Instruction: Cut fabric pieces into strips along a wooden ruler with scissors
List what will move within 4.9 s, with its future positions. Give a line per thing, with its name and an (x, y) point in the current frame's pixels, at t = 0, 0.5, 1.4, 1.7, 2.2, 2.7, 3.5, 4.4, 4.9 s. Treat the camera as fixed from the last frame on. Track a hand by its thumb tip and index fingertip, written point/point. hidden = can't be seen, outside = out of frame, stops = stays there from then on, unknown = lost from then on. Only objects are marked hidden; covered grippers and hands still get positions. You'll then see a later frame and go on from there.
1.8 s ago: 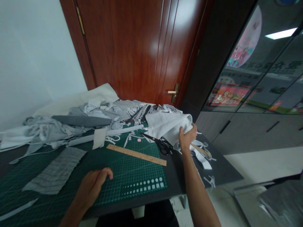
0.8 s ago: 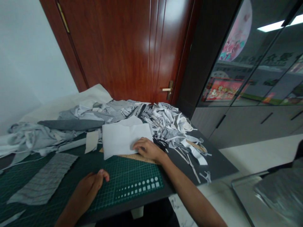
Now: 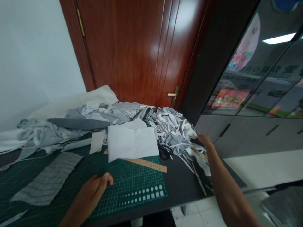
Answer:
cream fabric piece with curled edges: hidden (203, 112) (155, 156) (141, 184) (121, 199) (127, 203) (126, 178) (123, 189) (129, 186)
left hand: (109, 176)/(110, 187) (109, 176)/(111, 187) (129, 153)/(129, 144) (131, 163)/(131, 163) (94, 182)/(96, 183) unknown
right hand: (196, 129)/(200, 128) (216, 86)/(207, 89) (136, 140)/(138, 141) (125, 155)/(130, 163) (152, 173)/(147, 172) (175, 178)/(171, 175) (141, 172)/(135, 172) (146, 159)/(142, 158) (146, 158)/(142, 157)

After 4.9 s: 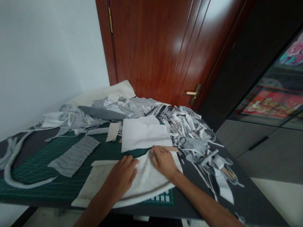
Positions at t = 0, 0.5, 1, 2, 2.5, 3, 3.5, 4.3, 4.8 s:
cream fabric piece with curled edges: (135, 179) (136, 174) (134, 174) (136, 170) stops
bunch of gray and white fabric scraps: (195, 147) (195, 147) (195, 147) (195, 147) (195, 147) hidden hidden hidden (185, 138)
left hand: (134, 169)/(139, 166) (138, 162)/(141, 153) (138, 161)/(140, 153) (138, 148)/(138, 145) (138, 149)/(141, 149) stops
right hand: (155, 155)/(151, 154) (147, 167)/(144, 169) (137, 199)/(130, 185) (142, 205)/(132, 219) (169, 142)/(165, 143) (182, 138)/(179, 134) (188, 135)/(187, 125) (194, 133)/(194, 126) (186, 136)/(185, 133)

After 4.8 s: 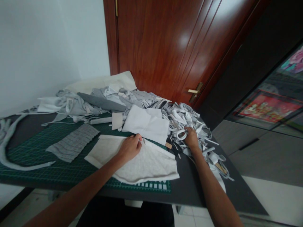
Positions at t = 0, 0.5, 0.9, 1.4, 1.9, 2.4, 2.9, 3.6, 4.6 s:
small gray fabric patch: hidden hidden hidden hidden hidden hidden (210, 102) (144, 148) (145, 140)
left hand: (138, 142)/(141, 140) (139, 143)/(141, 141) (138, 143)/(141, 141) (138, 143)/(141, 141) (138, 143)/(141, 141) (138, 143)/(141, 141) (138, 144)/(142, 142) (148, 144)/(148, 148) (146, 137)/(146, 137)

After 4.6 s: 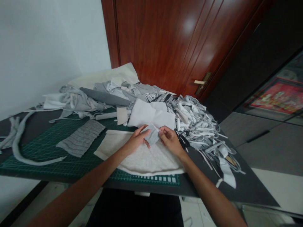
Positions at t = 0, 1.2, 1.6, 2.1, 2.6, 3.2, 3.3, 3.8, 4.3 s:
black scissors: (183, 141) (182, 137) (180, 136) (180, 141) (206, 140) (176, 124) (174, 127) (170, 135) (169, 137)
small gray fabric patch: (152, 134) (150, 137) (148, 135) (148, 134) (144, 131) (145, 125) (146, 125) (149, 127) (152, 131)
left hand: (153, 131)/(152, 131) (156, 134)/(156, 136) (154, 133)/(154, 135) (155, 133)/(152, 138) (151, 128)/(150, 132) (153, 124)/(151, 129) (154, 125)/(151, 129) (157, 131)/(153, 131) (159, 134)/(157, 134)
right hand: (158, 132)/(158, 136) (183, 137)/(180, 137) (180, 139)/(180, 135) (182, 145)/(180, 141) (215, 147)/(212, 147) (175, 133)/(180, 134) (174, 138)/(177, 135) (174, 149)/(174, 141) (173, 151)/(174, 143)

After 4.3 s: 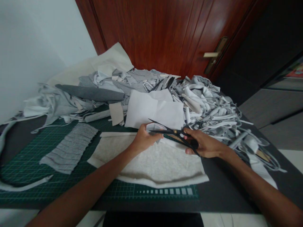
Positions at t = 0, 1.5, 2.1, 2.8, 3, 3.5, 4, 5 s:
small gray fabric patch: (154, 130) (154, 133) (154, 132) (154, 132) (154, 132) (157, 132) (156, 134) (158, 136)
right hand: (184, 152)/(183, 140) (184, 152)/(190, 145) (183, 151)/(191, 144) (183, 150)/(192, 144) (183, 150)/(192, 144) (187, 148)/(194, 143) (188, 146)/(195, 144) (188, 152)/(196, 147)

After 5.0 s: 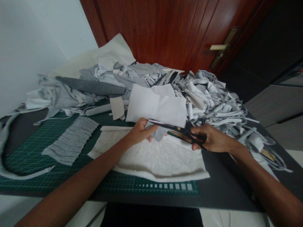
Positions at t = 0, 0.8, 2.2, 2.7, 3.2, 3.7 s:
left hand: (163, 128)/(162, 131) (164, 132)/(163, 134) (164, 131)/(164, 133) (165, 131)/(165, 132) (165, 131)/(165, 133) (166, 131)/(163, 137)
right hand: (189, 148)/(198, 143) (187, 151)/(194, 144) stops

